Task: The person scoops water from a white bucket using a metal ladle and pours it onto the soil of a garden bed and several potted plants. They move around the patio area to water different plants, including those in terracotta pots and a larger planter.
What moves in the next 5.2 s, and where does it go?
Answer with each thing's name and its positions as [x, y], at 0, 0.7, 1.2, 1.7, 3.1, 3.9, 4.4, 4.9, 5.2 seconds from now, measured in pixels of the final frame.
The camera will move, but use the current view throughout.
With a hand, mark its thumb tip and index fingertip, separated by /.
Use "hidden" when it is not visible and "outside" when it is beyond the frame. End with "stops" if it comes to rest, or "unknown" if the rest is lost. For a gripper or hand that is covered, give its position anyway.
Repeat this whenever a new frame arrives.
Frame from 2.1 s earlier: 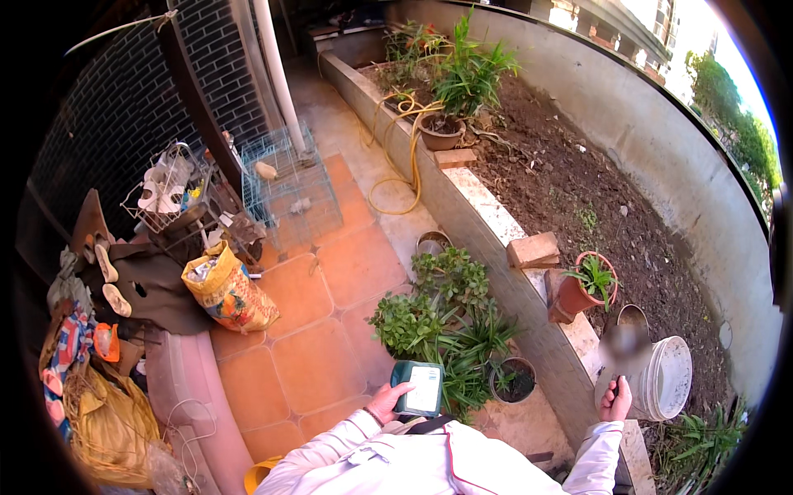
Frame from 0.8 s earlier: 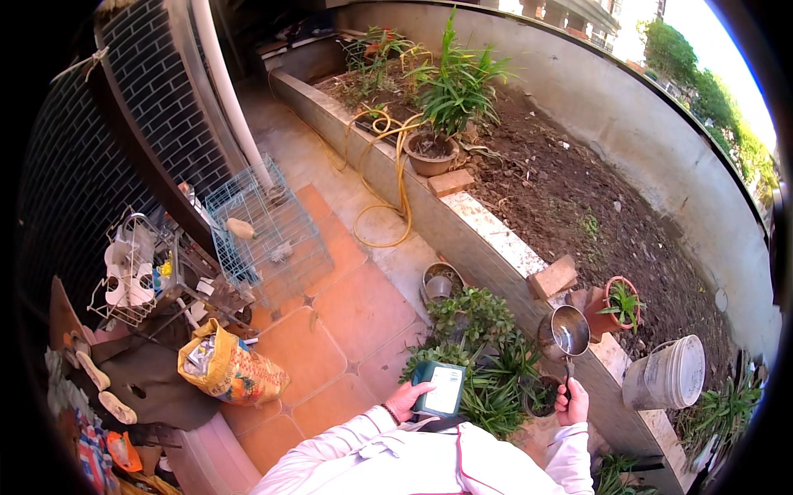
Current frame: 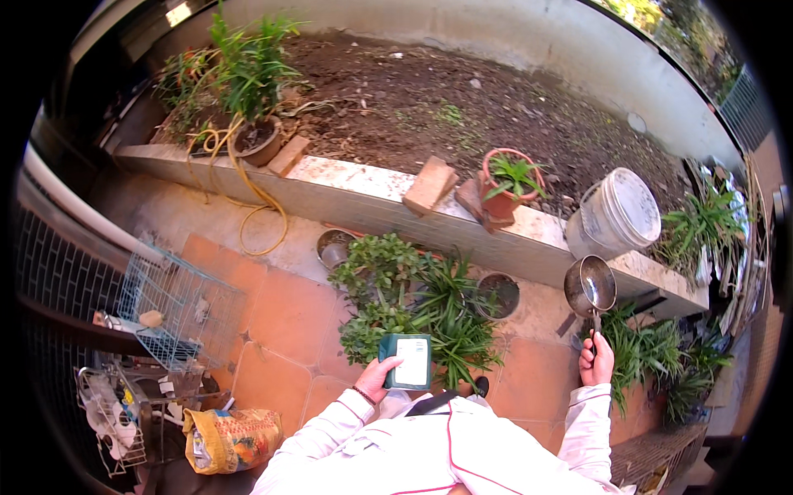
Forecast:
metal ladle with dark handle: [590, 287] [663, 238] [637, 208] [627, 208] [483, 304] [465, 306] [464, 305] [473, 321] [466, 339]
dark green box with white label: [405, 361] [536, 353] [557, 323] [576, 286] [491, 405] [465, 419] [468, 418] [466, 410] [495, 424]
left hand: [400, 359]/[407, 354] [535, 351]/[533, 346] [557, 319]/[554, 317] [578, 280]/[574, 281] [488, 406]/[487, 400] [460, 419]/[460, 414] [464, 417]/[463, 413] [463, 412]/[461, 407] [492, 425]/[488, 421]
right hand: [599, 333]/[594, 332] [666, 273]/[663, 274] [645, 234]/[645, 235] [632, 228]/[629, 229] [500, 327]/[499, 328] [472, 326]/[476, 325] [468, 325]/[473, 324] [496, 343]/[495, 342] [485, 358]/[488, 353]

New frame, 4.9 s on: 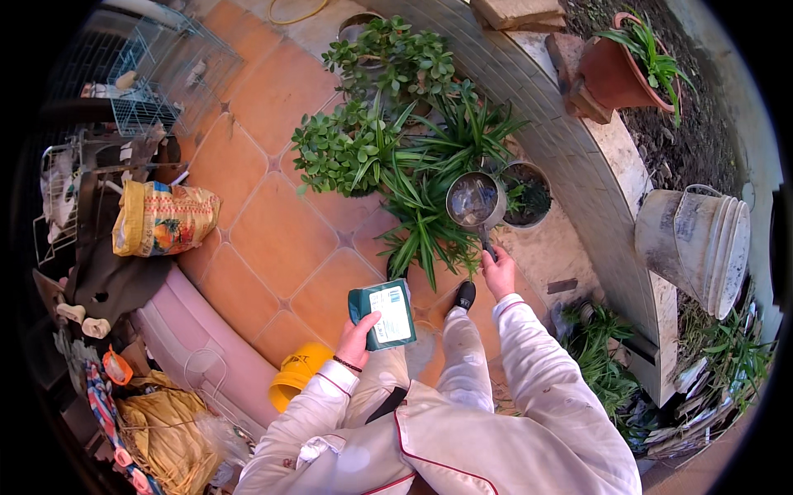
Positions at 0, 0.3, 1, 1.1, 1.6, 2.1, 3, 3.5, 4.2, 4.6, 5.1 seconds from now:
metal ladle with dark handle: [476, 202] [452, 218] [443, 215] [434, 215] [383, 190] [406, 188] [425, 120] [425, 129] [445, 102] stops
dark green box with white label: [383, 316] [407, 356] [400, 359] [393, 356] [323, 345] [324, 336] [347, 331] [346, 327] [353, 328] [358, 330] [361, 330]
left hand: [377, 316]/[382, 305] [401, 357]/[403, 345] [394, 357]/[398, 345] [388, 355]/[392, 343] [315, 345]/[320, 334] [315, 335]/[323, 325] [340, 330]/[346, 320] [339, 326]/[346, 315] [345, 326]/[351, 316] [352, 328]/[357, 319] [355, 329]/[359, 321]
right hand: [484, 251]/[484, 249] [458, 259]/[465, 255] [455, 257]/[460, 251] [446, 258]/[451, 252] [373, 216]/[378, 218] [408, 228]/[407, 230] [407, 135]/[411, 140] [424, 162]/[422, 163] [441, 117]/[435, 123] [431, 124]/[437, 126] [429, 125]/[435, 125]

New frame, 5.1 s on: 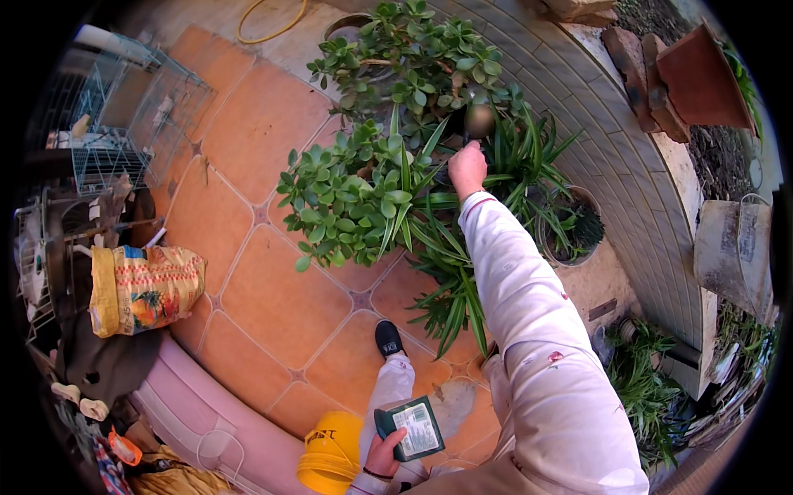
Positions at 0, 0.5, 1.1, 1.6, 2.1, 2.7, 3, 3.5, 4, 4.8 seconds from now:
metal ladle with dark handle: [473, 121] [467, 172] [573, 283] [568, 270] [612, 328] hidden hidden hidden [769, 260] hidden
dark green box with white label: [410, 429] [430, 442] [446, 461] [449, 465] [497, 467] [622, 465] [636, 472] [725, 401] [762, 344] hidden
left hand: [403, 432]/[405, 418] [420, 447]/[422, 429] [441, 464]/[442, 445] [446, 467]/[446, 449] [497, 474]/[494, 450] [628, 470]/[623, 448] [641, 478]/[637, 457] [730, 403]/[728, 383] unknown
right hand: [460, 152]/[467, 152] [472, 247]/[469, 240] [548, 337]/[555, 327] [538, 329]/[549, 318] [599, 383]/[597, 373] unknown

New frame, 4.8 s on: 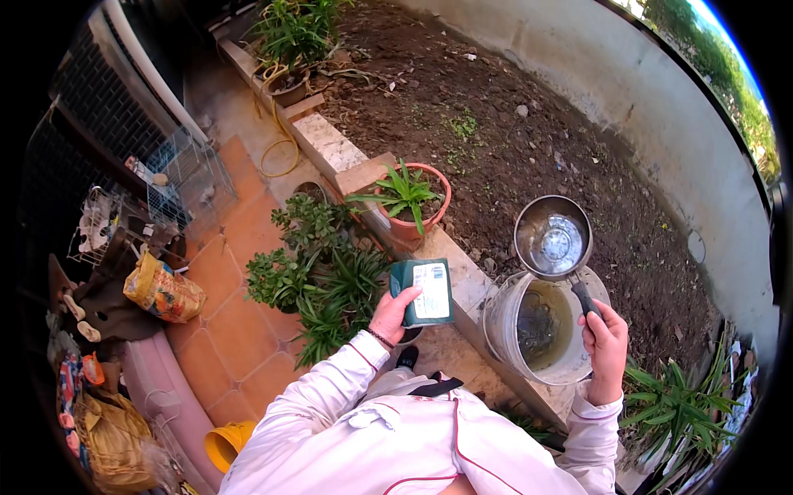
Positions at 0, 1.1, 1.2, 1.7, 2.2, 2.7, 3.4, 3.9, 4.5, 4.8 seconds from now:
metal ladle with dark handle: [554, 238] [438, 153] [432, 150] [446, 147] [423, 171] [414, 167] [445, 187] [459, 186] [537, 225] [502, 201]
dark green box with white label: [423, 293] [359, 217] [361, 218] [360, 223] [356, 221] hidden hidden [357, 223] [357, 231] [356, 241]
left hand: [417, 288]/[423, 280] [348, 215]/[358, 207] [350, 215]/[359, 206] [348, 220]/[357, 212] [345, 221]/[356, 211] unknown
right hand: [590, 313]/[586, 300] [462, 191]/[464, 187] [456, 186]/[458, 182] [473, 186]/[471, 182] [456, 215]/[457, 206] [447, 215]/[448, 204] [474, 244]/[476, 231] [485, 241]/[485, 233] [556, 292]/[555, 283] [522, 266]/[524, 257]

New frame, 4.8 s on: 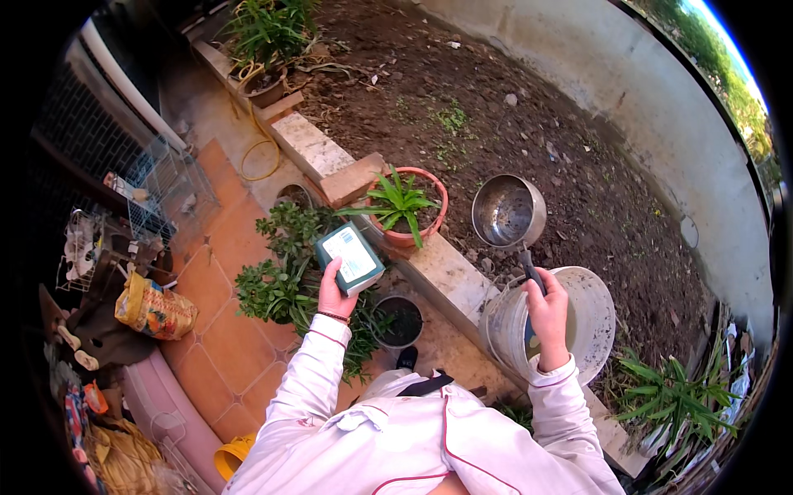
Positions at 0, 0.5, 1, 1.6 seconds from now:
metal ladle with dark handle: [508, 212] [460, 190] [586, 263] [554, 330]
dark green box with white label: [351, 259] [348, 287] [403, 315] [434, 346]
left hand: [337, 259]/[345, 246] [336, 289]/[344, 276] [397, 313]/[405, 304] [429, 343]/[437, 335]
right hand: [530, 282]/[531, 270] [482, 247]/[487, 235] [594, 346]/[593, 333] [566, 374]/[568, 366]

